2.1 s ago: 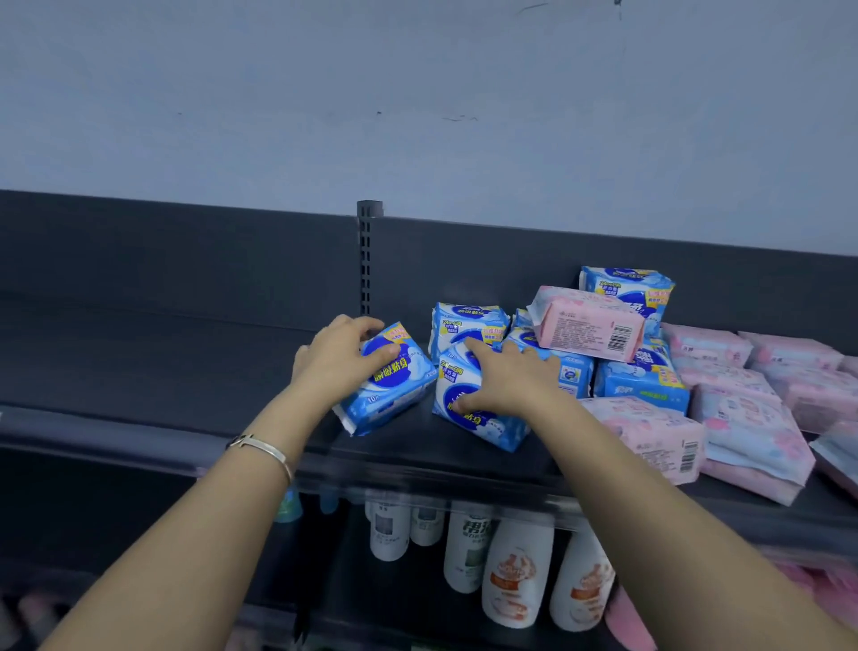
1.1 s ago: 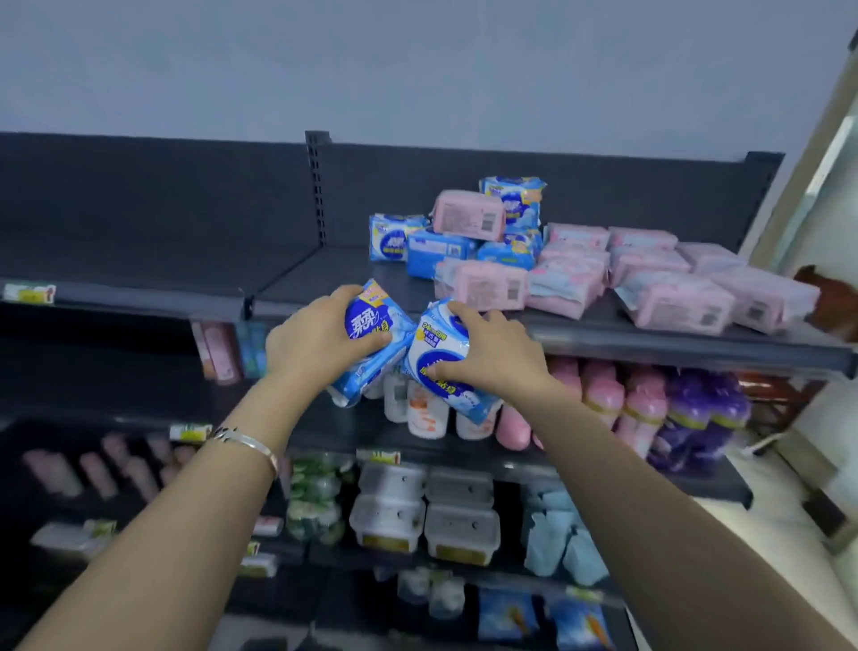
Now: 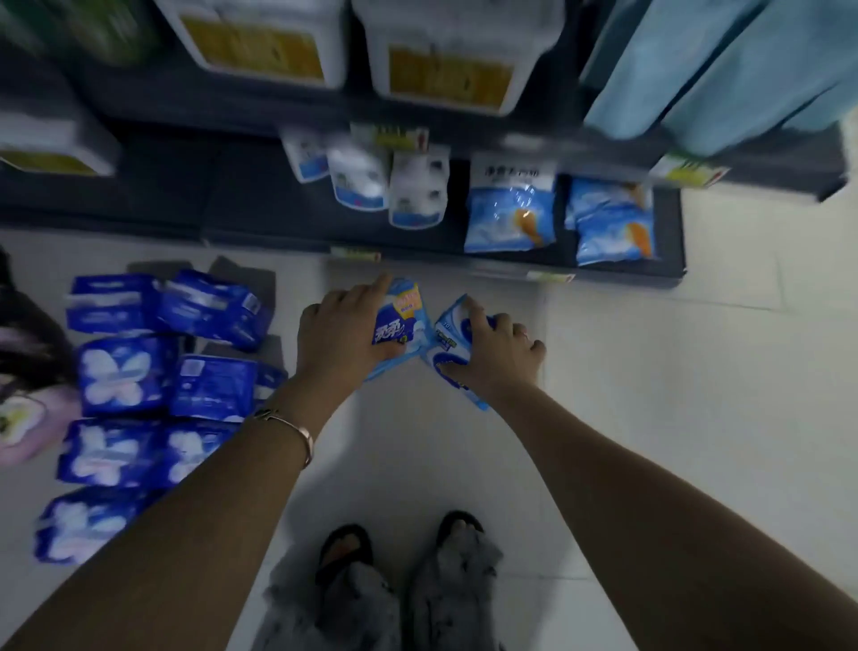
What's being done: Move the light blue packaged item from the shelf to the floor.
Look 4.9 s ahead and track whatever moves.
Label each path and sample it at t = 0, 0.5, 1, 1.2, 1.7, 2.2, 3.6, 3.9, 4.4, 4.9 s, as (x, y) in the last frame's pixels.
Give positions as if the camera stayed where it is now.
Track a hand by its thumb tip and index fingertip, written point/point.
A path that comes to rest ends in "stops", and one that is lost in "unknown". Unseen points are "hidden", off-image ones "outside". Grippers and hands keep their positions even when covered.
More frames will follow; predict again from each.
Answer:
light blue pad pack: (397, 328) (381, 337) (377, 343) stops
light blue pad pack: (459, 349) (441, 341) stops
left hand: (404, 339)/(382, 268) (381, 371)/(400, 337) (377, 331)/(381, 336) (356, 236)/(358, 243) unknown
right hand: (439, 361)/(471, 305) (435, 367)/(428, 323) (447, 343)/(441, 339) (472, 248)/(473, 268) unknown

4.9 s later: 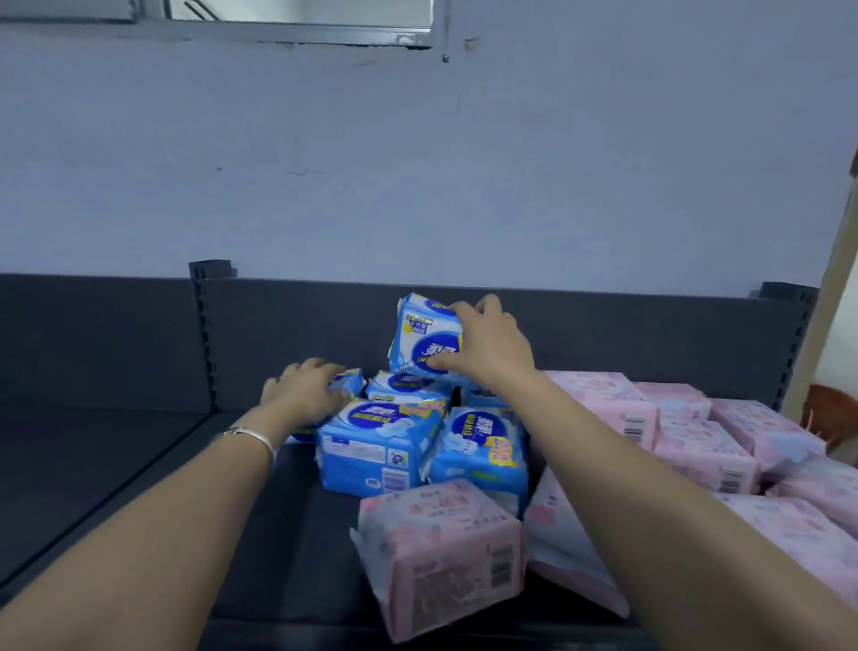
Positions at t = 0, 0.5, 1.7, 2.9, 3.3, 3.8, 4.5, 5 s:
light blue pad pack: (429, 340) (381, 354) (348, 370) outside outside outside outside outside
light blue pad pack: (330, 400) (325, 414) (281, 430) outside outside outside outside hidden
left hand: (347, 388)/(344, 362) (350, 379)/(333, 362) (291, 435)/(290, 374) outside outside outside outside outside
right hand: (426, 357)/(451, 307) (381, 373)/(409, 329) (348, 402)/(381, 350) outside outside outside outside outside

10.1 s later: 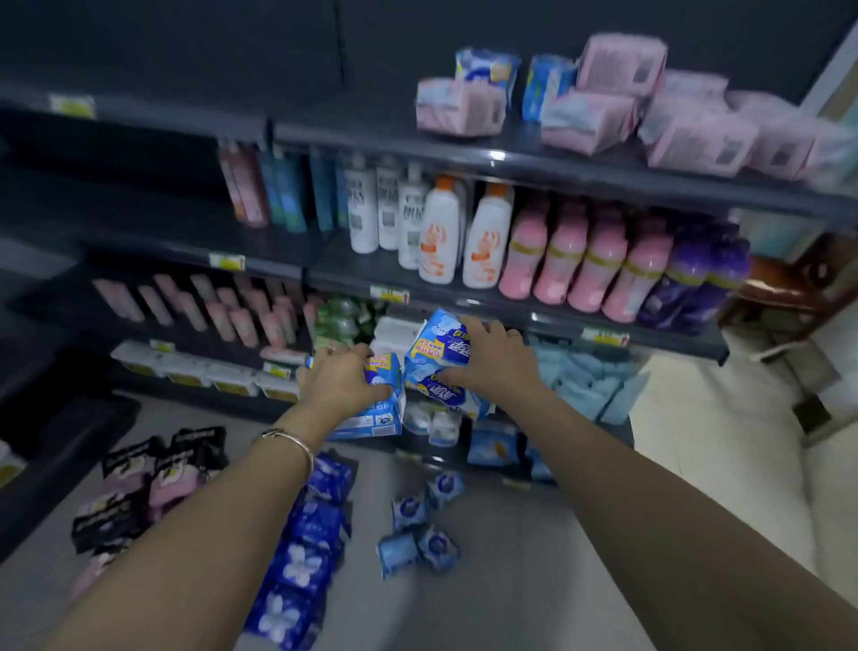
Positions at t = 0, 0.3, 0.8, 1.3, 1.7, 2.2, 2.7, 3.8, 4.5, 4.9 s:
light blue pad pack: (362, 396) (385, 492) (400, 607) (392, 595) (392, 590) (389, 577) stops
light blue pad pack: (446, 362) (452, 471) (447, 586) (429, 593) stops
light blue pad pack: (487, 70) (487, 70) (487, 70) (487, 70) (487, 70) (487, 70) (487, 70) (487, 70) (490, 80) (462, 84)
light blue pad pack: (548, 85) (548, 85) (548, 85) (548, 85) (548, 85) (548, 85) (548, 85) (548, 85) (538, 101) (516, 88)
left hand: (397, 390)/(373, 364) (406, 490)/(393, 465) (415, 607)/(400, 583) (404, 600)/(395, 578) (403, 591)/(400, 576) (410, 542)/(408, 541) (463, 307)/(459, 302) (499, 26)/(504, 16) (503, 81)/(506, 43) (485, 83)/(476, 53)
right hand: (437, 375)/(463, 323) (441, 482)/(472, 436) (444, 599)/(462, 556) (426, 611)/(438, 571) (425, 606)/(434, 578) (431, 542)/(434, 545) (502, 308)/(500, 304) (537, 25)/(533, 16) (540, 94)/(531, 71) (495, 63)/(525, 64)

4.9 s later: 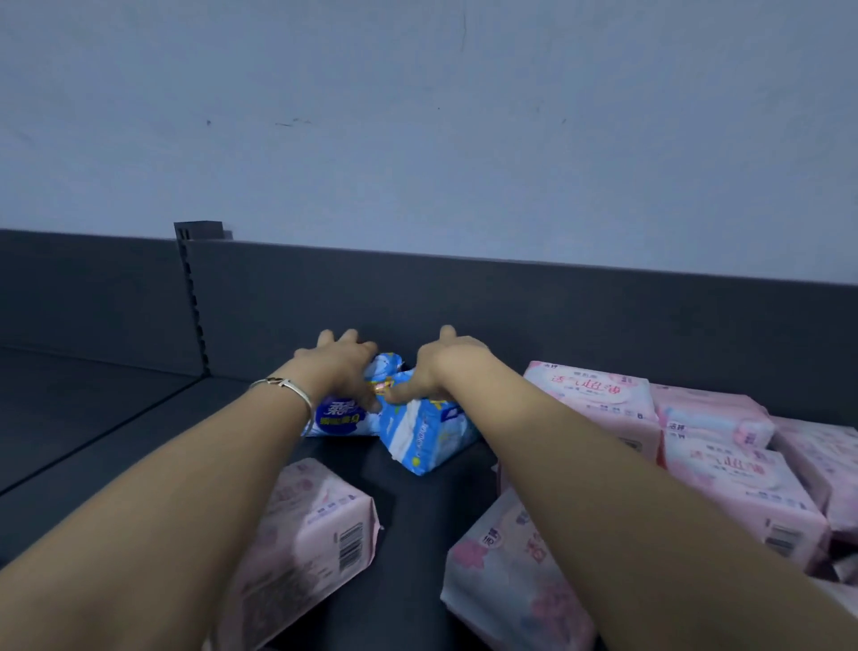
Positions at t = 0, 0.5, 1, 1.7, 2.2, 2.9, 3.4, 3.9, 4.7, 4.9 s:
light blue pad pack: (351, 401) (316, 410) (179, 326) hidden hidden hidden hidden outside hidden hidden
light blue pad pack: (425, 423) (393, 430) (295, 366) hidden hidden hidden hidden outside hidden hidden
left hand: (381, 409)/(372, 358) (333, 431)/(334, 371) (239, 362)/(193, 266) outside unknown
right hand: (383, 398)/(436, 391) (422, 446)/(385, 378) (295, 385)/(355, 291) outside/(27, 586) unknown

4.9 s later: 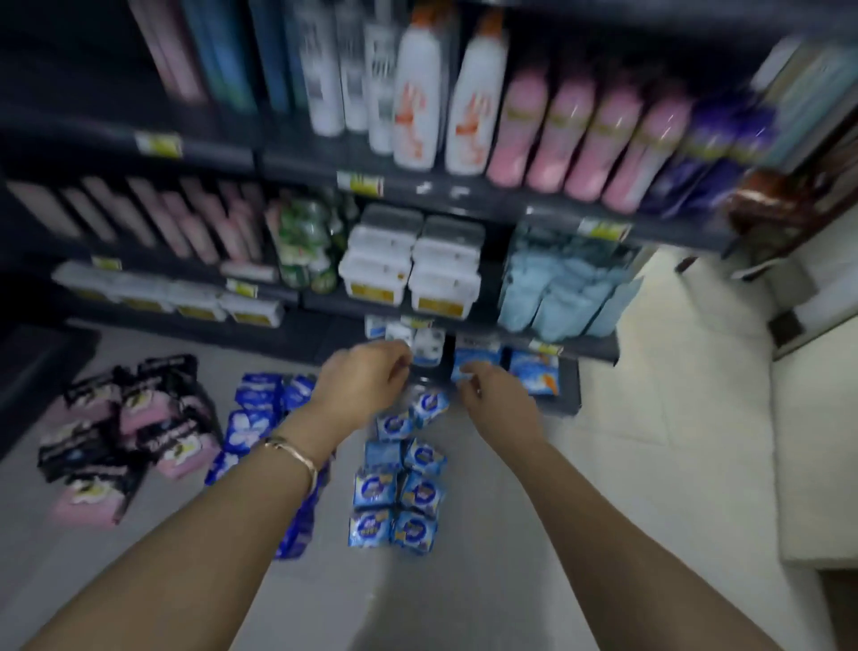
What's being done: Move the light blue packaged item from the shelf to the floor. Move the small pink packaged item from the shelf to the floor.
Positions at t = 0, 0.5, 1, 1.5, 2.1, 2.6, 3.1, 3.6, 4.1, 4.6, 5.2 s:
left hand: (403, 362)/(403, 360) (557, 40)/(552, 36) outside outside outside outside outside outside outside outside outside
right hand: (462, 376)/(462, 372) (633, 48)/(617, 38) outside outside outside outside outside outside outside outside outside

